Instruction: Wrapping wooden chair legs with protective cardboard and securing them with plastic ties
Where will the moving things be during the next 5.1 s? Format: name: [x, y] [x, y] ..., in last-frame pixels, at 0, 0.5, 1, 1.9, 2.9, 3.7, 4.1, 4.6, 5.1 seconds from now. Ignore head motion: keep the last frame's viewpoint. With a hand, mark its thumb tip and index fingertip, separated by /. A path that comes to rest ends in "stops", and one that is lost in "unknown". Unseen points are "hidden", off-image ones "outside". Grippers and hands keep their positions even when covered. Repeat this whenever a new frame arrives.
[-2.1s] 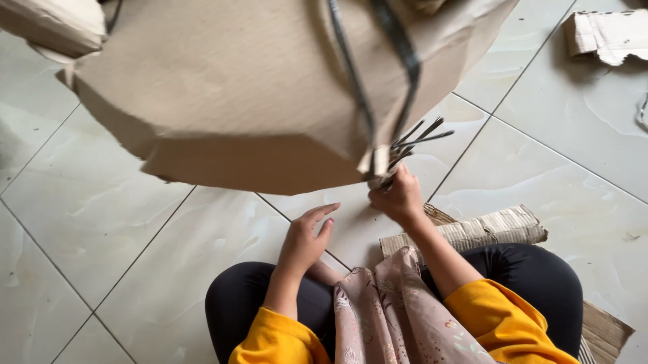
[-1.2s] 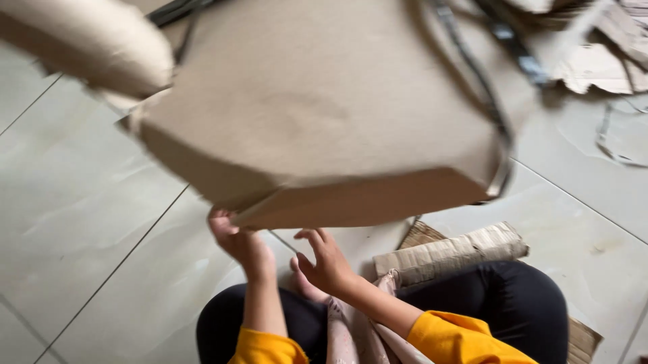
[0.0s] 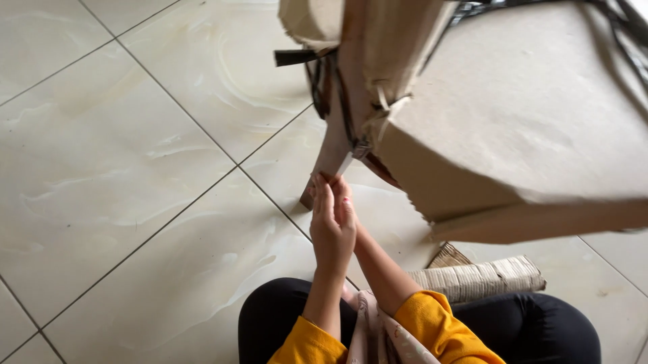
wooden chair wrapped in cardboard: [471, 91] [503, 90] [531, 86] [579, 110] [537, 69] [482, 51] [462, 43] [449, 50] [483, 49]
left hand: [350, 206]/[329, 180] [357, 214]/[334, 190] [383, 243]/[367, 209] [395, 260]/[387, 238] [388, 247]/[378, 220] [396, 239]/[379, 211] [402, 235]/[378, 208] [406, 245]/[382, 216] [394, 240]/[379, 217]
right hand: [321, 186]/[324, 182] [327, 215]/[335, 207] [361, 240]/[360, 230] [500, 285]/outside [454, 245]/[647, 255] [468, 241]/outside [472, 226]/outside [466, 224]/[639, 168] [513, 211]/[647, 177]

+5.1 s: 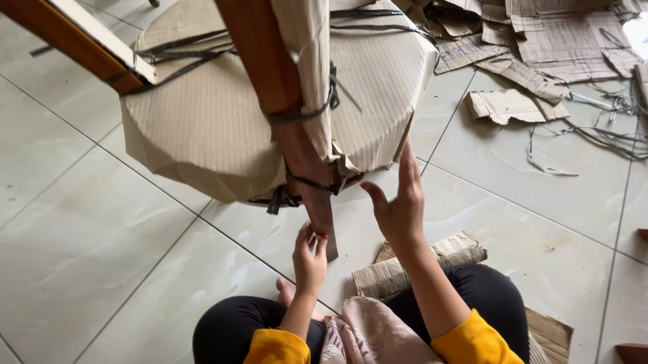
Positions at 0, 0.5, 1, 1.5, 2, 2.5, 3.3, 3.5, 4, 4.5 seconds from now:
wooden chair wrapped in cardboard: [278, 101] [277, 116] [283, 124] stops
curled corrugated cardboard sleeve: [415, 266] [418, 256] [411, 246] [362, 226] [314, 234] [309, 248] [315, 222] [320, 216] [311, 228] [306, 222]
short black plastic tie: hidden hidden hidden [344, 197] [344, 197] [344, 197] [344, 197] [344, 197] [344, 197] [341, 232]
left hand: [327, 236]/[311, 222] [328, 240]/[314, 229] [352, 276]/[330, 252] [333, 248]/[312, 223] [335, 257]/[315, 230] [325, 269]/[310, 232] [302, 223]/[276, 209] [314, 232]/[270, 216] [338, 235]/[287, 211] [334, 232]/[290, 203]
right hand: [358, 181]/[404, 138] [380, 276]/[378, 255] [353, 261]/[352, 256] [349, 224]/[347, 219] [317, 247]/[331, 241] [333, 264]/[316, 248] [331, 214]/[342, 188] [337, 212]/[336, 197] [345, 239]/[340, 232] [349, 254]/[356, 249]

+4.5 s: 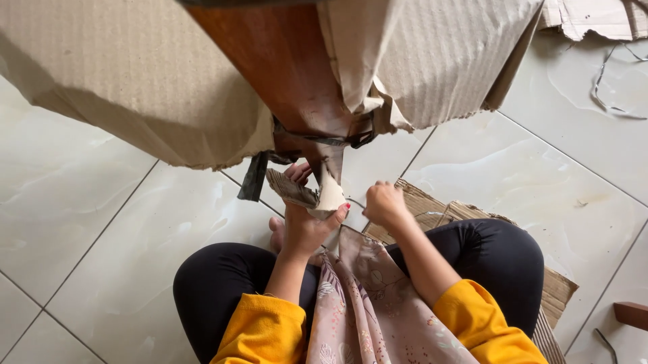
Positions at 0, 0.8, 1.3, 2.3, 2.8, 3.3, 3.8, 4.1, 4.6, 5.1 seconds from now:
curled corrugated cardboard sleeve: [316, 197] [327, 199] [330, 181] [332, 186] [332, 186] [330, 187] [333, 185] [334, 181] [334, 179] [334, 170]
short black plastic tie: [359, 204] [398, 191] [390, 179] [369, 168] [351, 176] [329, 185] [323, 196] [336, 173] [359, 165] hidden
left hand: [351, 204]/[298, 164] [357, 210]/[301, 165] [344, 187]/[312, 159] [311, 183]/[306, 174] [310, 164]/[302, 147] [309, 172]/[305, 163] [308, 182]/[308, 170] [313, 182]/[311, 168] [341, 180]/[336, 177] [346, 179]/[354, 174]
right hand: [364, 210]/[372, 205] [354, 202]/[356, 181] [353, 164]/[370, 150] [363, 144]/[363, 148] [350, 140]/[341, 141] [361, 167]/[351, 175] [326, 209]/[355, 178] [348, 163]/[368, 162] [347, 161]/[348, 163] [355, 194]/[345, 198]

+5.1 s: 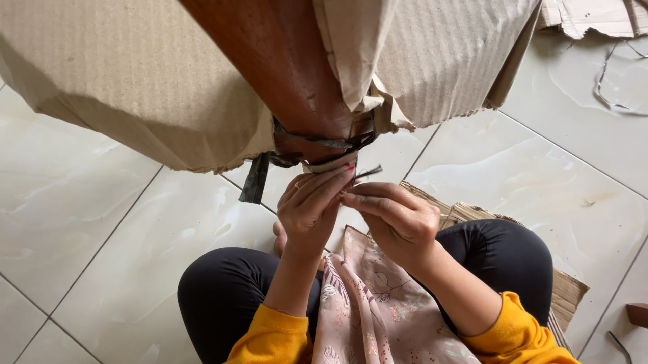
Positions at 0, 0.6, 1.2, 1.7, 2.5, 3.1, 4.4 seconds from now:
short black plastic tie: [359, 175] [337, 188] [345, 174] [341, 180] [344, 174] [353, 170] [360, 162]
left hand: [346, 180]/[355, 174] [346, 183]/[351, 181] [338, 170]/[341, 158] [355, 190]/[354, 189] [336, 192]/[333, 206] [360, 181]/[362, 183] [359, 163]/[363, 157]
right hand: [356, 195]/[346, 200] [363, 179]/[351, 192] [363, 170]/[344, 174] [358, 175]/[351, 178] [358, 145]/[361, 151] [349, 139]/[357, 145] [376, 155]/[373, 158]

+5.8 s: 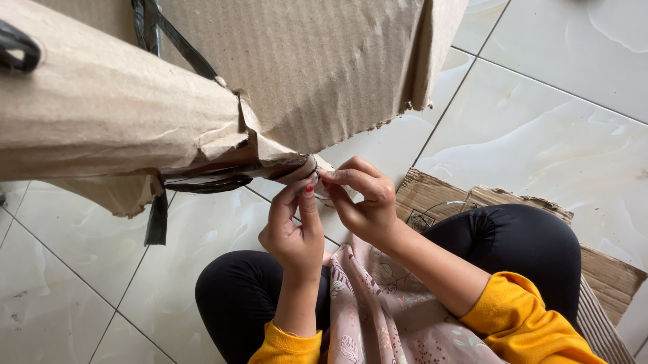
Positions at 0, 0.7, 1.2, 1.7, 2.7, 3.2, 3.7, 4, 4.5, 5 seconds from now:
short black plastic tie: [315, 173] [315, 174] [316, 174] [316, 172] [327, 184] stops
left hand: [307, 188]/[307, 181] [313, 186]/[299, 179] [308, 181]/[309, 194] [303, 186]/[296, 220] [355, 265]/[354, 250] [374, 282]/[395, 268] outside [632, 346]/[610, 334] [543, 267]/[532, 256] [597, 296]/[597, 285]
right hand: [326, 179]/[319, 175] [318, 171]/[314, 179] [320, 179]/[319, 179] [329, 153]/[330, 158] [388, 236]/[395, 224] [414, 322]/[417, 303] outside outside outside outside

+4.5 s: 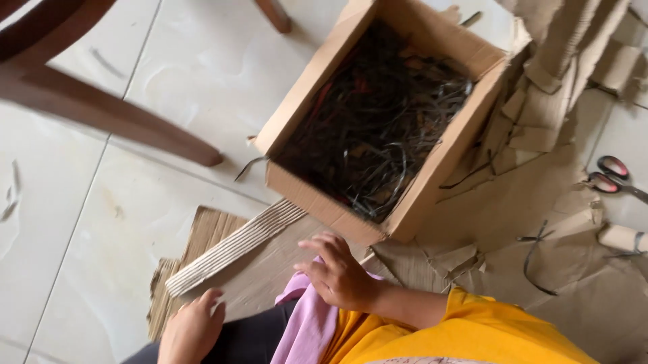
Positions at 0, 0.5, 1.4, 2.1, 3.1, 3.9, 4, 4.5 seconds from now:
open cardboard box of ties: [380, 116] [375, 114] [262, 218] [288, 220] [255, 282] stops
left hand: [219, 308]/[218, 299] [237, 284]/[233, 270] [196, 274]/[115, 284] [281, 285]/[273, 296] outside outside outside outside
right hand: [308, 271]/[299, 266] [319, 204]/[306, 186] [253, 308]/[233, 277] [288, 267]/[276, 246] outside outside outside outside

